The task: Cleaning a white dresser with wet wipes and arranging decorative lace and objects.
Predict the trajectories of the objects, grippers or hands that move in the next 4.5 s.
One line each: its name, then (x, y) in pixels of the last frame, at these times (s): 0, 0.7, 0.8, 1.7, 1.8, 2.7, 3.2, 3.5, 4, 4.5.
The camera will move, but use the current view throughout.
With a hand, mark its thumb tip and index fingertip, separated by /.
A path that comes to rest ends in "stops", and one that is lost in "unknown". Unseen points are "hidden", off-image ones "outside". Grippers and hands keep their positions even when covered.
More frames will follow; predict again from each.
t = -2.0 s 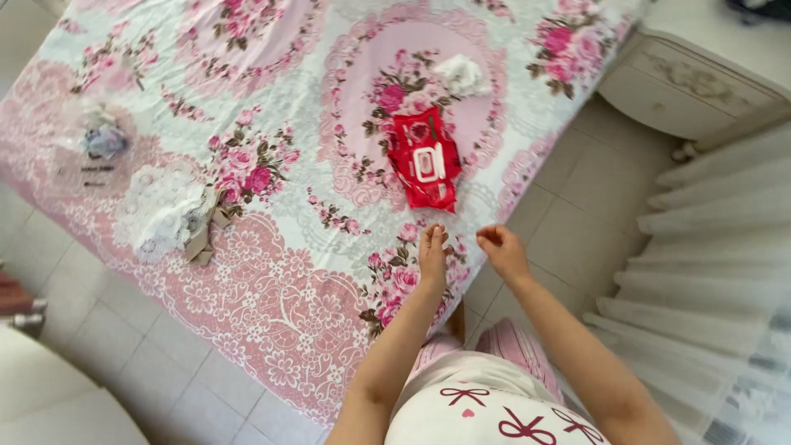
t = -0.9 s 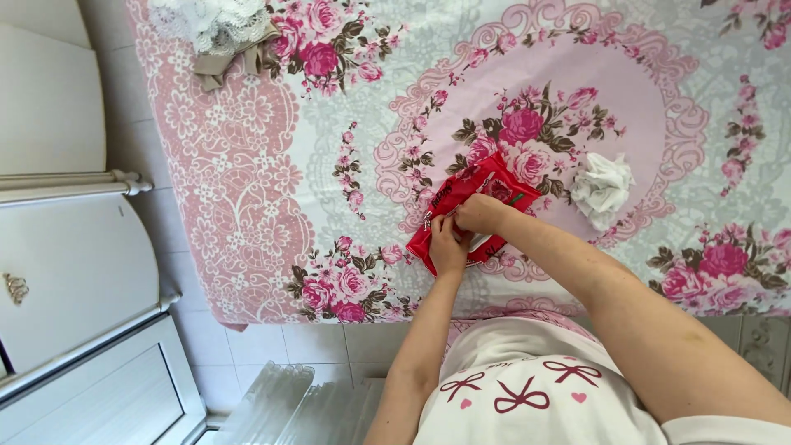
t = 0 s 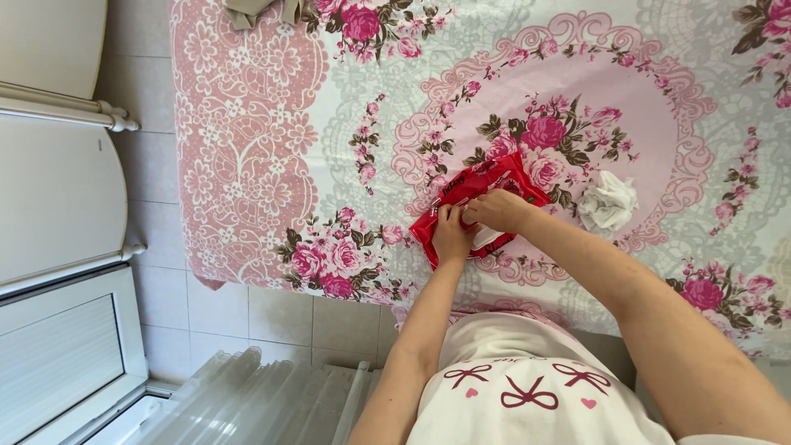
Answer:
red wet wipes pack: (480, 210) (479, 210) (477, 209) (479, 208) (479, 205) (475, 208) (425, 241) (425, 241) hidden hidden
white wet wipe: hidden hidden (469, 219) (465, 206) (464, 211) (541, 247) (458, 248) (306, 310) (111, 339) outside
left hand: (478, 228)/(462, 209) (478, 221)/(463, 207) (478, 221)/(462, 210) (487, 220)/(475, 200) (494, 229)/(477, 202) (499, 242)/(481, 196) (422, 256)/(434, 208) (301, 317)/(299, 276) (61, 370)/(68, 363) outside
right hand: (478, 219)/(473, 214) (478, 221)/(472, 221) (486, 217)/(473, 216) (485, 206)/(484, 198) (484, 205)/(485, 200) (602, 218)/(596, 217) (474, 204)/(466, 207) (278, 262)/(271, 269) (133, 309)/(137, 294) outside

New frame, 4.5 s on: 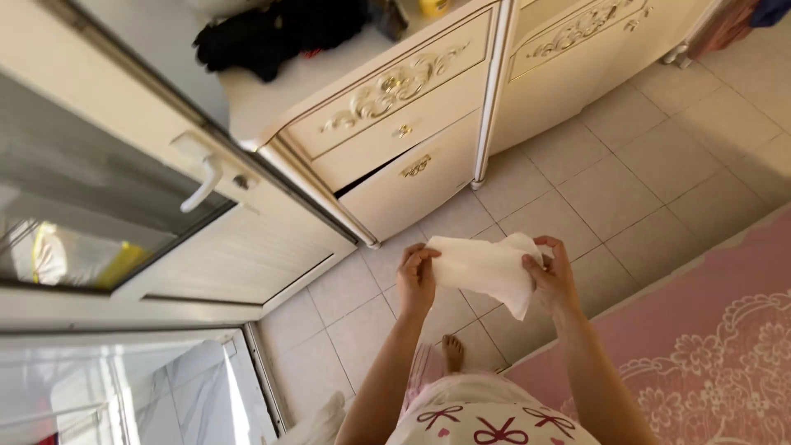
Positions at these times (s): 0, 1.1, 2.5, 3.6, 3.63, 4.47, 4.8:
white wet wipe: (486, 268) outside outside outside outside outside outside
left hand: (427, 257)/(436, 256) outside outside outside outside outside outside
right hand: (525, 253)/(534, 242) outside outside outside outside outside outside

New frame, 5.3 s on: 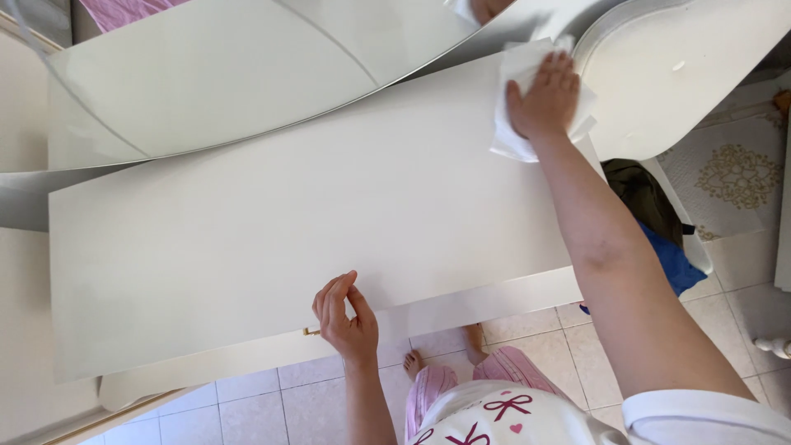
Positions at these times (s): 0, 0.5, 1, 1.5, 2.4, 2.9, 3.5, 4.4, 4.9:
white wet wipe: (536, 101) (613, 228) (421, 261) (392, 226) (607, 200) (298, 232) (575, 153) (617, 238) (571, 129)
left hand: (346, 286)/(353, 273) (306, 311)/(311, 303) (255, 330)/(256, 321) (266, 332)/(268, 324) (317, 296)/(324, 288) (279, 318)/(283, 308) (346, 282)/(356, 275) (520, 246)/(538, 239) (555, 211)/(566, 199)
right hand: (508, 80)/(548, 49) (629, 200)/(643, 213) (387, 230)/(412, 217) (371, 247)/(357, 218) (574, 186)/(616, 162) (278, 268)/(263, 235) (547, 130)/(597, 111) (601, 223)/(613, 190) (562, 163)/(559, 136)

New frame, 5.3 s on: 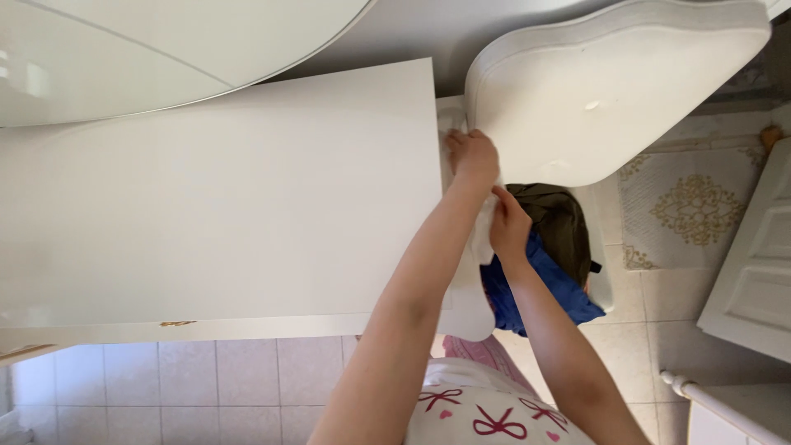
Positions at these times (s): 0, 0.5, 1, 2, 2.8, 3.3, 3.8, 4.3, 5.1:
white wet wipe: (486, 229) (557, 215) (496, 268) (456, 82) (482, 258) (447, 169) (465, 204) (430, 245) (375, 309)
small gray plastic piece: hidden hidden (456, 236) (351, 249) (383, 103) (384, 120) (384, 120) (384, 120) hidden
left hand: (479, 154)/(466, 134) (513, 162)/(482, 127) (451, 224)/(452, 212) (351, 226)/(340, 222) (414, 131)/(405, 104) (353, 219)/(348, 199) (340, 259)/(333, 239) (306, 319)/(299, 302) outside
right hand: (498, 199)/(493, 188) (577, 201)/(580, 177) (517, 249)/(501, 225) (451, 101)/(438, 82) (454, 272)/(446, 248) (456, 171)/(445, 163) (470, 185)/(457, 179) (443, 261)/(438, 232) (352, 298)/(375, 285)

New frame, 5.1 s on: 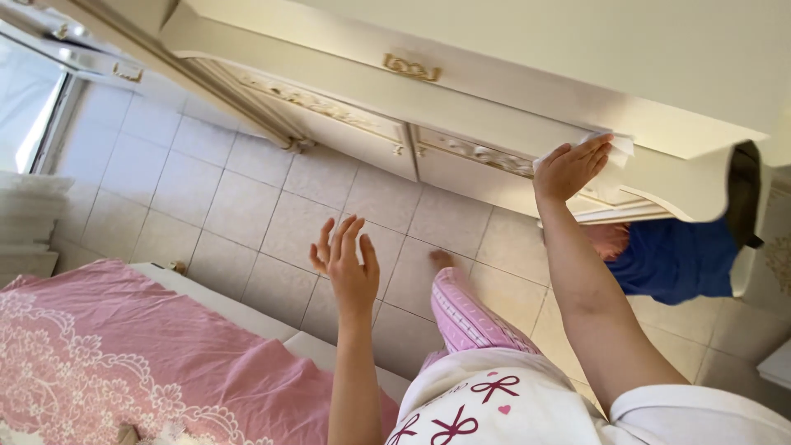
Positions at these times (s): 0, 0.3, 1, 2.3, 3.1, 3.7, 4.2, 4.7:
white wet wipe: (591, 161) (502, 132) (321, 74) outside outside hidden hidden (196, 74)
left hand: (365, 234)/(365, 220) (280, 203)/(278, 189) (120, 96)/(121, 82) (135, 59)/(139, 45) (181, 0)/outside (163, 46)/(167, 38) (140, 99)/(146, 96) (154, 117)/(159, 115)
right hand: (568, 142)/(610, 133) (480, 115)/(512, 105) (298, 65)/(317, 47) outside outside outside (171, 2)/outside (195, 61)/(190, 57)

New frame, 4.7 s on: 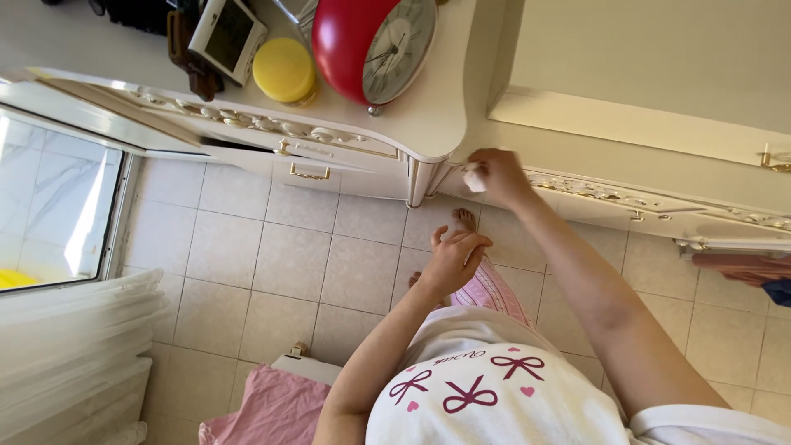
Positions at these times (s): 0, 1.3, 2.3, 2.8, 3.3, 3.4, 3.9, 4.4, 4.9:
white wet wipe: (475, 179) hidden (491, 131) (735, 174) outside outside outside outside outside
left hand: (480, 248)/(488, 245) (480, 243)/(485, 239) (517, 256)/(526, 251) (691, 248)/(697, 245) outside outside outside outside outside
right hand: (471, 165)/(465, 162) (461, 169)/(443, 167) (479, 157)/(484, 144) (717, 188)/(721, 184) outside outside outside outside outside

